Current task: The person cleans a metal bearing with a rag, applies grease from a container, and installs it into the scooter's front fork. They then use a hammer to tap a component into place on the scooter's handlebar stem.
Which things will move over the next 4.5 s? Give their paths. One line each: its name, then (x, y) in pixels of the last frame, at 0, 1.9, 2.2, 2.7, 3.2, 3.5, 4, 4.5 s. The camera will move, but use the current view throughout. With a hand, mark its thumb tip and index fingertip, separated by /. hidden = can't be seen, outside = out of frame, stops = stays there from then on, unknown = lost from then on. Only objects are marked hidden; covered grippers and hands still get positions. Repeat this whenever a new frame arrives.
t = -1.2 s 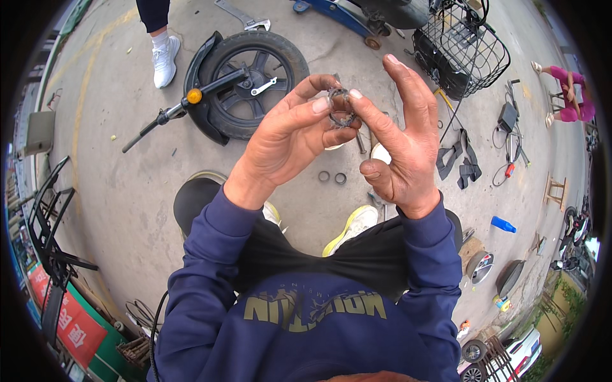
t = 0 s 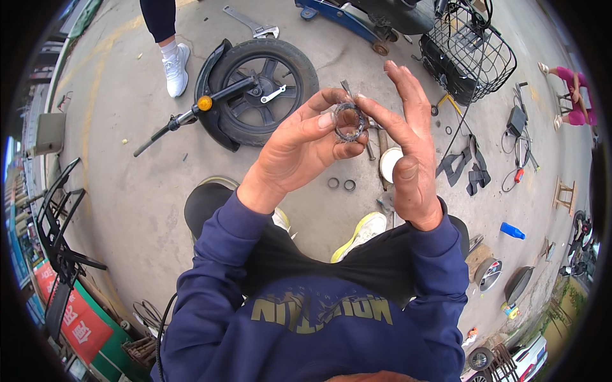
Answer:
metal caged ball bearing ring: (348, 121) (357, 116) (353, 112) (334, 101) (356, 112) (393, 168) hidden hidden
left hand: (318, 117)/(348, 92) (352, 134)/(356, 87) (355, 133)/(354, 85) (325, 116)/(339, 75) (363, 130)/(359, 85) (391, 174)/(398, 152) (389, 174)/(396, 160) (406, 174)/(414, 157)
right hand: (392, 170)/(364, 92) (436, 105)/(362, 114) (430, 112)/(356, 114) (365, 165)/(350, 107) (544, 151)/(526, 115) (533, 171)/(528, 149) (528, 183)/(528, 162) (529, 189)/(530, 161)

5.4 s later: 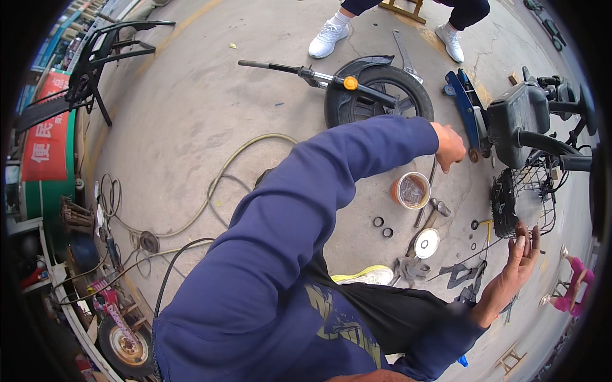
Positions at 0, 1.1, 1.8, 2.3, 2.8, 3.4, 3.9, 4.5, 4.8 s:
metal caged ball bearing ring: hidden (306, 74) (292, 71) (257, 66) (245, 56) (325, 97) (371, 144) (393, 163) (397, 167)
left hand: (442, 169)/(451, 158) (303, 82)/(308, 70) (291, 78)/(294, 68) (258, 73)/(260, 64) (249, 61)/(247, 53) (314, 107)/(338, 86) (368, 158)/(381, 136) (390, 177)/(401, 157) (391, 183)/(408, 162)
right hand: (524, 237)/(534, 226) (479, 224)/(492, 211) (475, 222)/(490, 207) (473, 221)/(488, 208) (470, 215)/(484, 200) (449, 222)/(467, 196) (420, 222)/(434, 209) (396, 201)/(408, 191) (411, 196)/(415, 195)

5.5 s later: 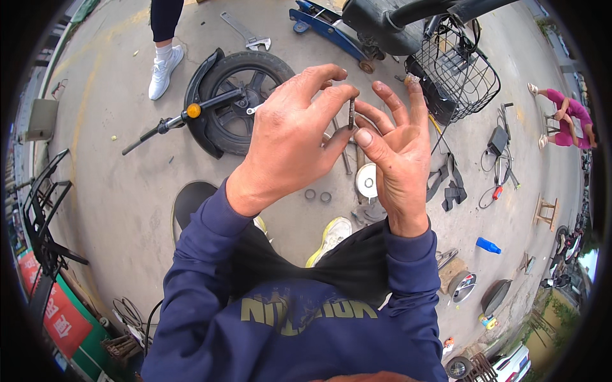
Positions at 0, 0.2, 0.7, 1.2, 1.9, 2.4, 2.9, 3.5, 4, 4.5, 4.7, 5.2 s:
metal caged ball bearing ring: (352, 114) (355, 129) (357, 142) (343, 142) (278, 131) (277, 135) (285, 137) (288, 139) (292, 137) (298, 131) stops
left hand: (337, 126)/(352, 92) (339, 135)/(354, 104) (344, 161)/(342, 119) (327, 158)/(344, 120) (274, 163)/(276, 95) (278, 165)/(279, 100) (283, 165)/(286, 103) (289, 165)/(289, 110) (291, 164)/(293, 110) (296, 150)/(298, 108) stops
right hand: (359, 134)/(406, 77) (360, 138)/(402, 84) (383, 147)/(373, 99) (359, 151)/(371, 96) (353, 197)/(304, 124) (330, 191)/(293, 130) (328, 199)/(300, 133) (358, 178)/(300, 140) (385, 166)/(302, 140) (396, 145)/(305, 133) (399, 144)/(305, 133) (387, 153)/(312, 134)

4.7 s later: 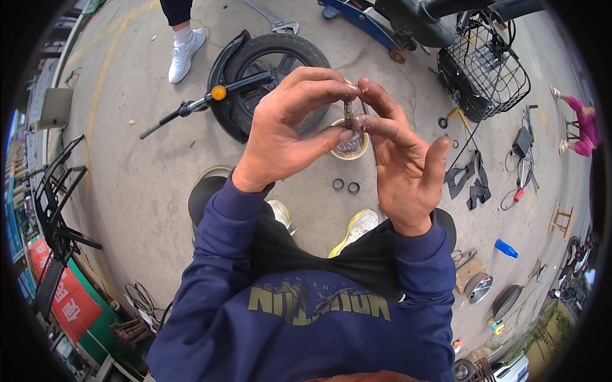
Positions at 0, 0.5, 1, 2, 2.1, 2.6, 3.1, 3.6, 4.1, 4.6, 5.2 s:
metal caged ball bearing ring: (348, 114) (348, 114) (350, 112) (354, 109) (354, 108) (358, 112) (348, 100) (341, 96) (334, 91) (331, 91) (336, 93)
left hand: (345, 133)/(351, 89) (344, 132)/(354, 91) (345, 129)/(355, 87) (341, 120)/(363, 87) (340, 118)/(363, 86) (346, 124)/(361, 85) (345, 122)/(339, 67) (325, 105)/(341, 72) (320, 102)/(334, 69) (318, 104)/(328, 64) (332, 114)/(328, 60)
right hand: (458, 141)/(360, 119) (450, 150)/(365, 121) (449, 145)/(368, 117) (441, 110)/(380, 98) (434, 109)/(372, 101) (422, 107)/(365, 107) (450, 120)/(391, 85) (376, 166)/(361, 84) (350, 153)/(362, 81) (338, 170)/(345, 92) (360, 182)/(346, 107)

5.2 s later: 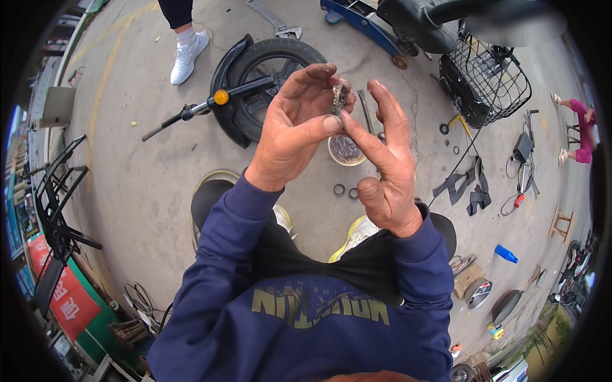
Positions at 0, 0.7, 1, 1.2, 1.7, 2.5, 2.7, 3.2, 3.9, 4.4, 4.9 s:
metal caged ball bearing ring: (338, 100) (123, 114) (130, 155) (146, 144) (151, 133) (182, 117) (192, 111) (180, 118) (192, 110) stops
left hand: (334, 122)/(330, 67) (140, 123)/(127, 98) (133, 155)/(129, 157) (147, 143)/(146, 146) (152, 136)/(153, 134) (195, 112)/(193, 108) (198, 112)/(198, 108) (191, 116)/(182, 106) (198, 113)/(195, 103) stops
right hand: (361, 189)/(348, 115) (381, 83)/(372, 58) (434, 121)/(440, 98) (463, 147)/(476, 135) (451, 153)/(460, 125) (435, 152)/(446, 123) (429, 152)/(439, 122) (429, 155)/(438, 124) (426, 156)/(437, 126) stops

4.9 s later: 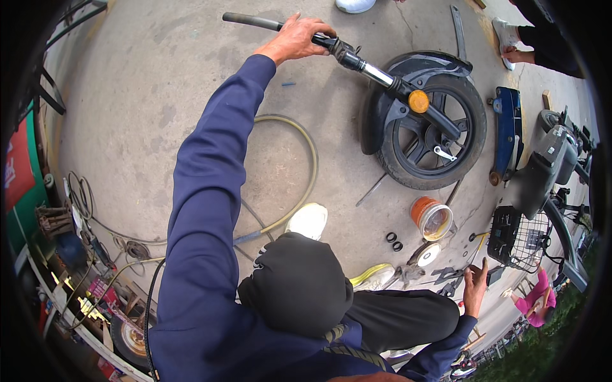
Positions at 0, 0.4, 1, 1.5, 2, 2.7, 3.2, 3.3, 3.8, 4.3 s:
left hand: (325, 52)/(332, 36) (325, 52)/(333, 36) (326, 52)/(333, 37) (326, 52)/(334, 36) (307, 44)/(321, 26) (331, 59)/(326, 47) (336, 60)/(327, 47) (334, 63)/(327, 50) (325, 63)/(322, 52) (324, 57)/(327, 51)

